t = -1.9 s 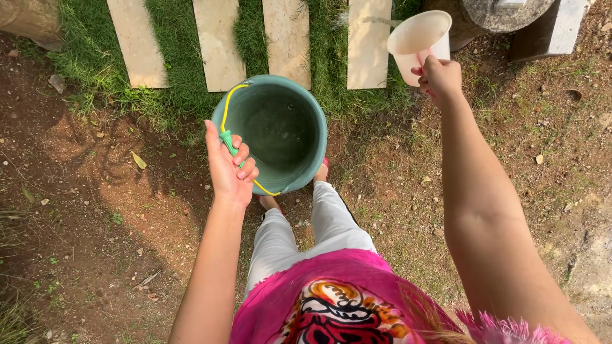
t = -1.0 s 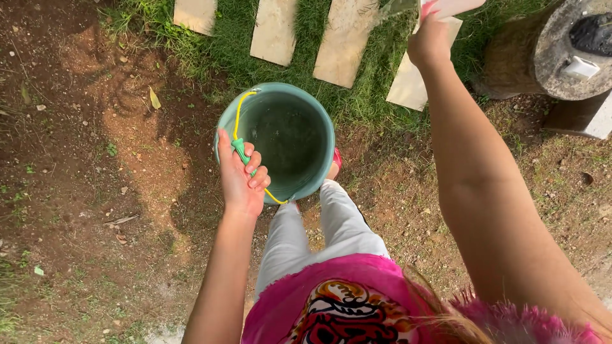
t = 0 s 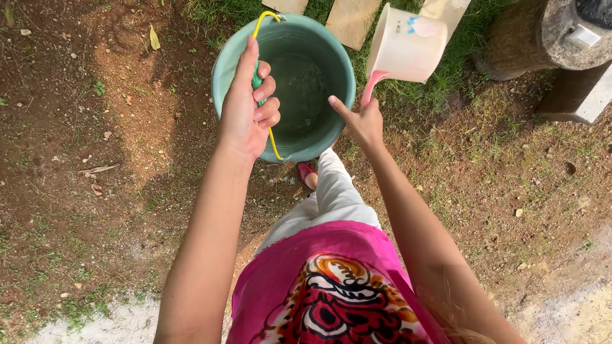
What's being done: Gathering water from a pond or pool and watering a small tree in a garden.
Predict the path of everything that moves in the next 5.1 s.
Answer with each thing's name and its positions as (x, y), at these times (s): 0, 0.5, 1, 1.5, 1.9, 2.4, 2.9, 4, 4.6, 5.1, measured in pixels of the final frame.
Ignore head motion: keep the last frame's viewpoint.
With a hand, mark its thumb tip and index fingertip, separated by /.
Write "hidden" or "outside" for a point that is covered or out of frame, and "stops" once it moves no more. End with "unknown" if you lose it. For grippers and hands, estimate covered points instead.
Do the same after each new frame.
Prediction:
green bucket with yellow handle: (285, 89) (250, 89) (206, 6) outside outside outside outside outside outside outside
white water dipper with pink handle: (407, 45) (370, 50) outside outside outside outside outside outside outside outside
left hand: (244, 39)/(260, 77) (133, 42)/(143, 58) (142, 50)/outside outside outside outside (103, 0)/outside outside outside outside
right hand: (333, 102)/(361, 108) (320, 108)/(324, 99) (298, 42)/(298, 36) (303, 42)/(302, 61) (268, 11)/(278, 25) outside outside/(284, 3) outside (208, 7)/(215, 11) outside

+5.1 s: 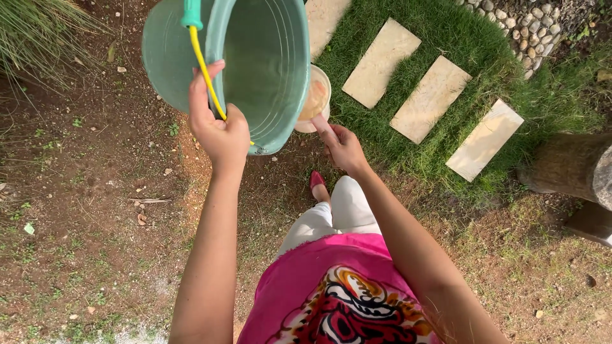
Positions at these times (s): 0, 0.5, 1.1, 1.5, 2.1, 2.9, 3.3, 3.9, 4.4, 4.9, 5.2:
green bucket with yellow handle: (231, 65) (240, 45) (249, 28) (256, 5) outside outside outside outside outside outside outside
white water dipper with pink handle: (315, 98) (326, 52) outside outside outside outside (290, 2) (370, 24) outside outside outside
left hand: (226, 108)/(220, 67) (212, 85)/(170, 45) (220, 62)/(181, 32) (225, 38)/(185, 7) outside outside outside (214, 18)/outside outside outside outside
right hand: (322, 130)/(320, 132) (328, 73)/(323, 80) outside outside (343, 7)/(342, 12) (312, 10)/(311, 14) (306, 31)/(305, 37) (383, 48)/(376, 51) outside outside outside

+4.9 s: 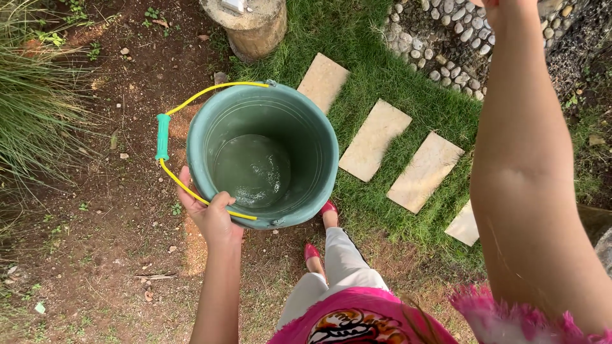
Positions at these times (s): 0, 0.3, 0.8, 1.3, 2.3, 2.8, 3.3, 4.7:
green bucket with yellow handle: (262, 155) (273, 159) (272, 176) (260, 175) (228, 166) (229, 189) (241, 211) (261, 327)
white water dipper with pink handle: (435, 74) (433, 72) (380, 179) (386, 45) (313, 165) (316, 187) (365, 198) (312, 303)
left hand: (230, 196)/(185, 166) (237, 199)/(195, 168) (239, 213)/(198, 183) (226, 213)/(180, 185) (233, 208)/(243, 193) (220, 229)/(214, 210) (220, 244)/(189, 215) (250, 341)/(240, 339)
right hand: outside/(481, 2) (446, 104)/(440, 104) (380, 156)/(381, 155) (390, 49)/(392, 44) (334, 205)/(330, 194) (334, 227)/(328, 212) (365, 175)/(369, 173) outside/(328, 335)

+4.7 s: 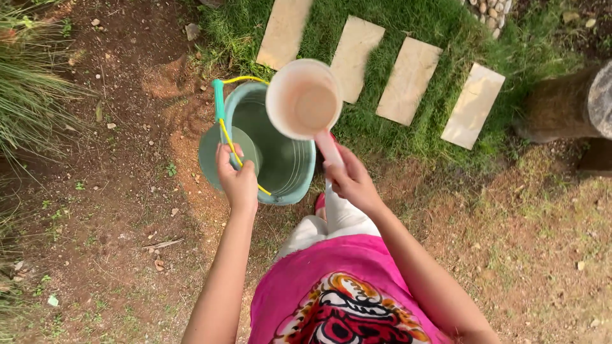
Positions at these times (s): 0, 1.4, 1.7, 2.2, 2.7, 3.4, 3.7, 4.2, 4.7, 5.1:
green bucket with yellow handle: (260, 145) (522, 337) outside outside outside outside outside outside outside outside
white water dipper with pink handle: (304, 99) (473, 286) (486, 315) outside outside outside outside outside outside outside
left hand: (252, 165)/(240, 155) (511, 336)/(504, 321) outside outside outside outside outside outside outside outside
right hand: (328, 165)/(329, 143) (475, 311)/(465, 304) (489, 337)/(477, 334) outside outside outside outside outside outside outside

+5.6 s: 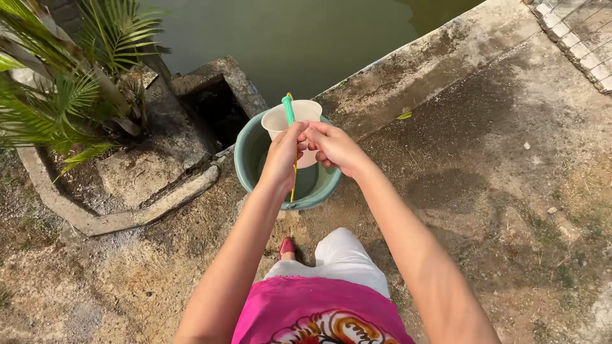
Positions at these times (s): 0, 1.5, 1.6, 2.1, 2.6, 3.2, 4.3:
green bucket with yellow handle: (288, 159) outside outside (286, 51) (274, 89) (281, 86) (281, 87)
white water dipper with pink handle: (292, 126) outside outside (229, 24) (223, 85) (267, 57) (271, 65)
left hand: (303, 125)/(307, 131) outside outside (268, 40)/(263, 55) (263, 89)/(263, 91) (264, 83)/(264, 84) (267, 88)/(269, 88)
right hand: (309, 132)/(301, 137) outside outside (253, 26)/(249, 32) (245, 93)/(236, 91) (278, 67)/(275, 62) (280, 69)/(277, 72)

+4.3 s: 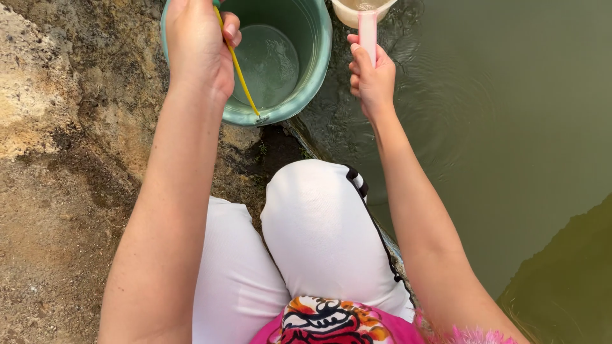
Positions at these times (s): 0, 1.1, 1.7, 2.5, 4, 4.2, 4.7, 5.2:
green bucket with yellow handle: (249, 50) (235, 46) (258, 40) (283, 36) (255, 46) (255, 45) (265, 47) (275, 49)
white water dipper with pink handle: (363, 11) outside outside (385, 73) outside outside (377, 22) (406, 100)
left hand: outside outside outside outside outside/(239, 12) outside/(235, 8) outside outside
right hand: (356, 48)/(350, 40) (313, 40)/(313, 23) (382, 42)/(390, 34) (365, 105)/(360, 101) (341, 34)/(338, 20) (339, 43)/(339, 33) (364, 34)/(363, 22) (374, 132)/(381, 133)

